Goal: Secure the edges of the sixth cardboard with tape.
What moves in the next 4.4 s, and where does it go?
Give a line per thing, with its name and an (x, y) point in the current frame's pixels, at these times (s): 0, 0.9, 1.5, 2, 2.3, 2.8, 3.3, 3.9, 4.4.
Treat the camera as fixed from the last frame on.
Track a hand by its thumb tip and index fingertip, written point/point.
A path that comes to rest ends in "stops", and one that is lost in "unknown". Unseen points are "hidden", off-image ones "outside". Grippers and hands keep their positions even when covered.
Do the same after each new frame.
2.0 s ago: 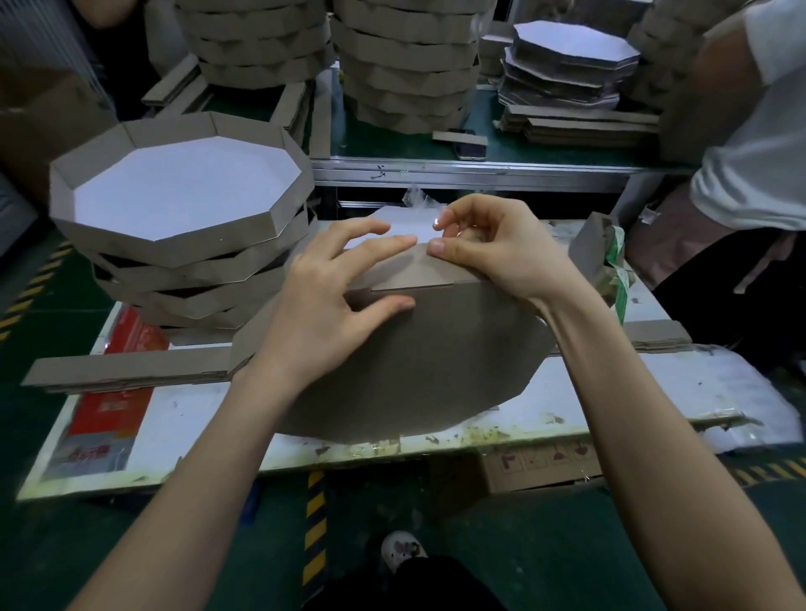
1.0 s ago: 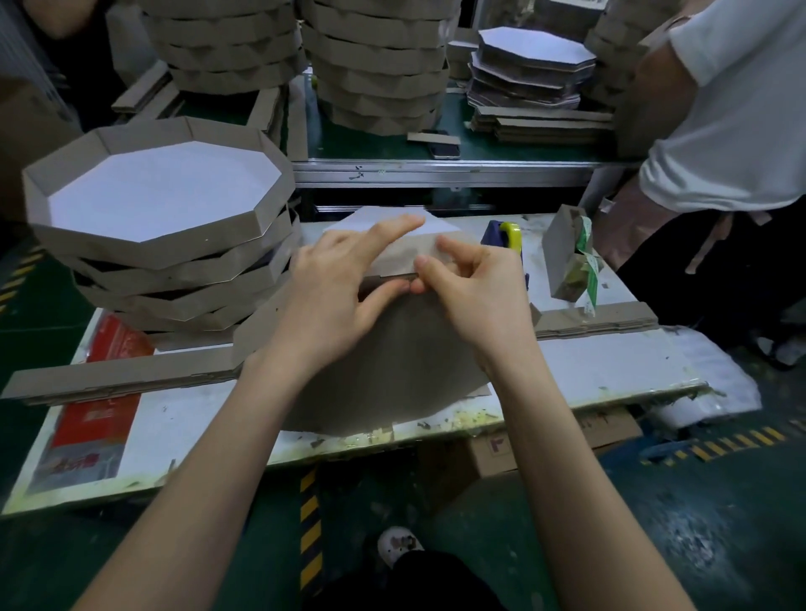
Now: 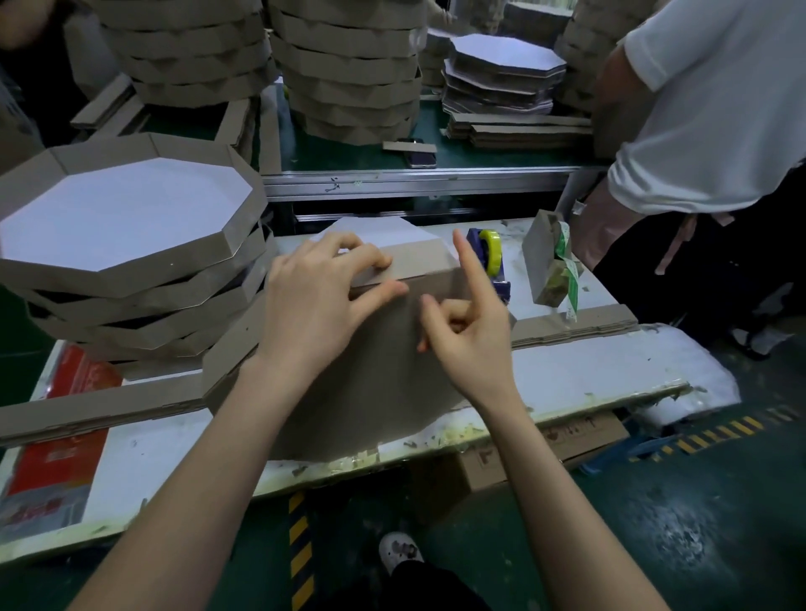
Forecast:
octagonal cardboard tray: (365, 353) (398, 308) (403, 306) (400, 306) (394, 316) (400, 318) (375, 351) (373, 345) (362, 350)
piece of clear tape: hidden hidden (504, 285) (506, 300) (487, 269) (406, 137) (360, 199) (379, 190) (376, 269)
left hand: (402, 278)/(383, 261) (451, 245)/(410, 222) (452, 239)/(413, 222) (444, 247)/(408, 224) (480, 269)/(429, 230) (394, 290)/(341, 251) (376, 308)/(364, 266) (375, 297)/(384, 274) (374, 299)/(342, 239)
right hand: (428, 296)/(449, 235) (484, 281)/(500, 287) (500, 290)/(507, 298) (510, 306)/(506, 310) (451, 244)/(442, 232) (439, 211)/(397, 153) (381, 281)/(349, 211) (389, 261)/(370, 188) (395, 257)/(377, 269)

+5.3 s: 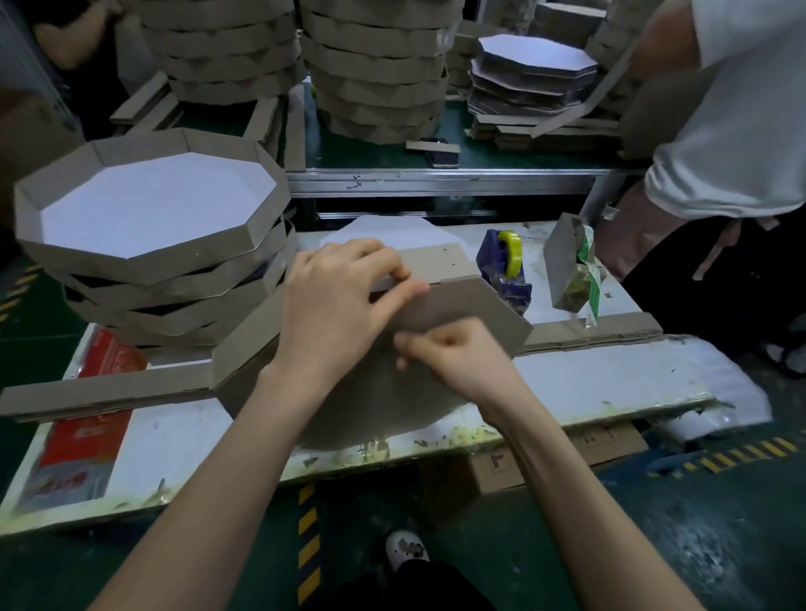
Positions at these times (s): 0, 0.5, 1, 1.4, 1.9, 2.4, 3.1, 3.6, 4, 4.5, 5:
octagonal cardboard tray: (375, 348) (399, 320) (419, 295) (426, 292) (419, 306) (407, 311) (403, 310) stops
piece of clear tape: hidden hidden hidden (525, 274) (524, 290) (527, 289) (529, 294) (525, 285) (524, 288) (494, 251) (427, 169)
left hand: (425, 277)/(399, 281) (427, 272)/(423, 243) (431, 264)/(423, 230) (440, 253)/(431, 223) (446, 261)/(414, 226) (477, 260)/(436, 218) (474, 257)/(437, 213) (473, 253)/(434, 214) (470, 251)/(431, 213) (471, 246)/(431, 214) (382, 271)/(349, 220)
right hand: (396, 335)/(404, 370) (524, 236)/(518, 240) (503, 280)/(518, 286) (525, 283)/(523, 293) (529, 295)/(525, 305) (534, 298)/(536, 300) (537, 298)/(538, 303) (521, 294)/(529, 305) (528, 293)/(526, 297) (514, 266)/(514, 255) (448, 212)/(419, 182)

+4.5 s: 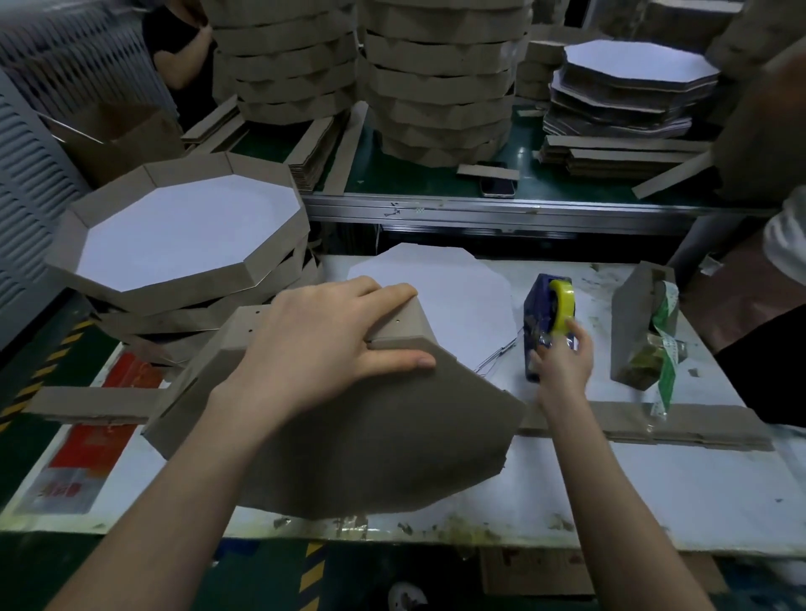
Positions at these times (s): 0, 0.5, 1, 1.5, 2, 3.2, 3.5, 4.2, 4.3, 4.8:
octagonal cardboard tray: (343, 411) (326, 419) (291, 443) (292, 439) (261, 438) (284, 434) (263, 438) (260, 454) (280, 440) (268, 463)
piece of clear tape: (518, 322) (388, 242) (332, 231) (335, 255) (299, 326) (330, 308) (297, 321) (384, 276) (413, 282) (315, 388)
left hand: (435, 352)/(414, 285) (294, 382)/(290, 297) (298, 410)/(300, 306) (295, 396)/(316, 345) (263, 300)/(291, 298) (280, 314)/(290, 319) (276, 311)/(285, 315) (325, 377)/(211, 207) (322, 389)/(301, 263) (292, 401)/(275, 345)
right hand: (553, 334)/(555, 319) (407, 303)/(384, 255) (337, 338)/(327, 245) (343, 339)/(331, 275) (321, 331)/(303, 336) (390, 244)/(357, 283) (314, 337)/(323, 259) (399, 291)/(391, 295) (425, 290)/(410, 310) (329, 381)/(308, 402)

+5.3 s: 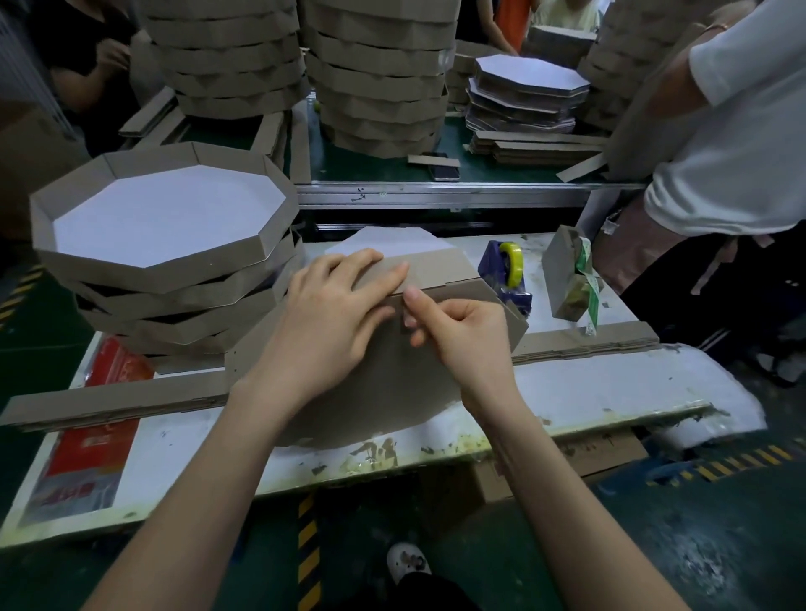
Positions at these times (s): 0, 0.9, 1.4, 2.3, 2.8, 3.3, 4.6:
octagonal cardboard tray: (380, 350) (391, 346) (450, 330) (483, 301) (499, 286) (493, 288) (445, 329)
piece of clear tape: hidden hidden hidden hidden hidden (526, 293) (469, 197)
left hand: (386, 304)/(400, 261) (503, 303)/(496, 216) (448, 296)/(436, 235) (489, 252)/(492, 237) (504, 244)/(505, 233) (489, 247)/(488, 233) (452, 274)/(434, 252)
right hand: (410, 288)/(403, 330) (478, 266)/(463, 268) (475, 256)/(467, 258) (525, 285)/(528, 286) (522, 274)/(525, 287) (530, 302)/(526, 311) (470, 200)/(467, 207)

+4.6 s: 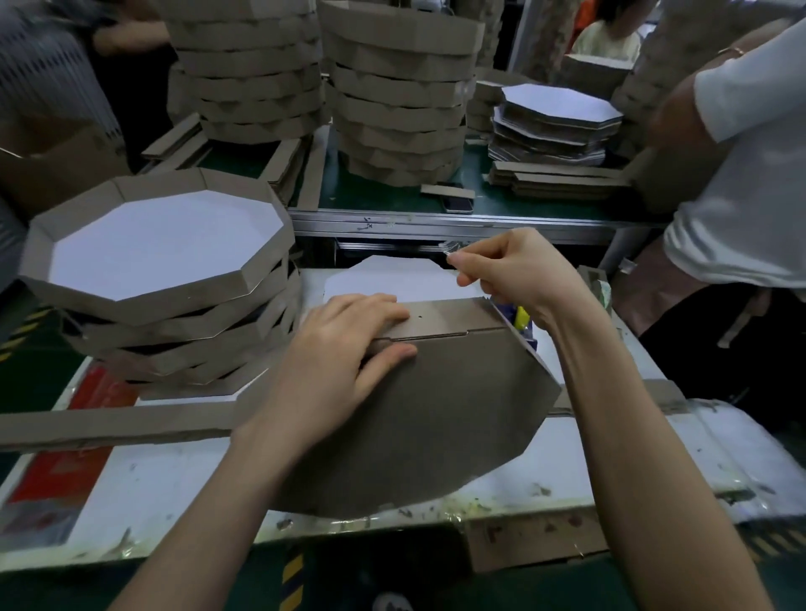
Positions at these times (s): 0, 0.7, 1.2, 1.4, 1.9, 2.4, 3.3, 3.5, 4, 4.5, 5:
octagonal cardboard tray: (403, 406) (377, 436) (386, 425) (392, 419) (401, 409) (403, 408) (391, 410) (391, 411) (401, 404) (424, 382) (428, 377)
piece of clear tape: (451, 249) (454, 339) (450, 331) (446, 322) (444, 325) (442, 330) (437, 324) (438, 321) (450, 319) hidden hidden
left hand: (414, 343)/(403, 312) (408, 359)/(439, 318) (424, 342)/(442, 311) (411, 342)/(424, 306) (418, 348)/(420, 292) (413, 350)/(431, 321) (407, 343)/(423, 316) (410, 345)/(426, 320) (456, 325)/(449, 322) (454, 324)/(447, 305) (447, 335)/(425, 293)
right hand: (451, 252)/(448, 260) (448, 337)/(481, 298) (443, 338)/(468, 293) (442, 350)/(485, 293) (443, 299)/(449, 312) (448, 310)/(447, 319) (438, 346)/(444, 311) (459, 296)/(444, 292) (471, 298)/(459, 282) (523, 331)/(533, 345) (524, 333)/(524, 338)

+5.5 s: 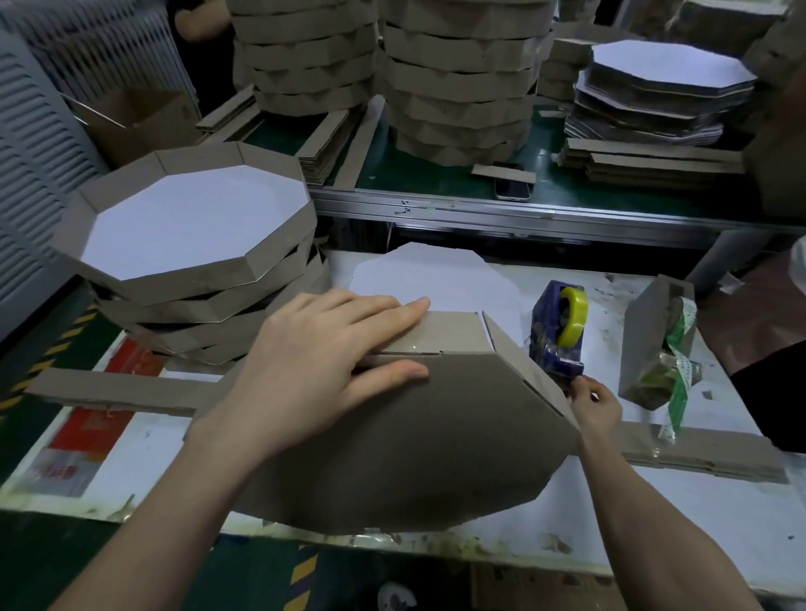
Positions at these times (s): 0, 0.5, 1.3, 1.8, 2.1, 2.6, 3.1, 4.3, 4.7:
octagonal cardboard tray: (390, 422) (386, 438) (374, 447) (329, 471) (334, 488) (336, 493) (343, 494) (345, 500) (353, 495)
piece of clear tape: (576, 373) (579, 386) (521, 296) (464, 328) (465, 370) (481, 383) (477, 415) (494, 425) (492, 416)
left hand: (421, 361)/(420, 300) (425, 373)/(425, 312) (469, 396)/(468, 293) (422, 444)/(415, 296) (444, 472)/(440, 296) (454, 476)/(451, 299) (455, 475)/(463, 395) (456, 496)/(455, 412) (459, 460)/(498, 370)
right hand: (580, 382)/(574, 384) (588, 385)/(581, 391) (530, 283)/(512, 297) (469, 298)/(457, 329) (440, 341)/(462, 380) (465, 345)/(481, 397) (462, 381)/(496, 420) (493, 414)/(493, 425) (526, 344)/(504, 320)

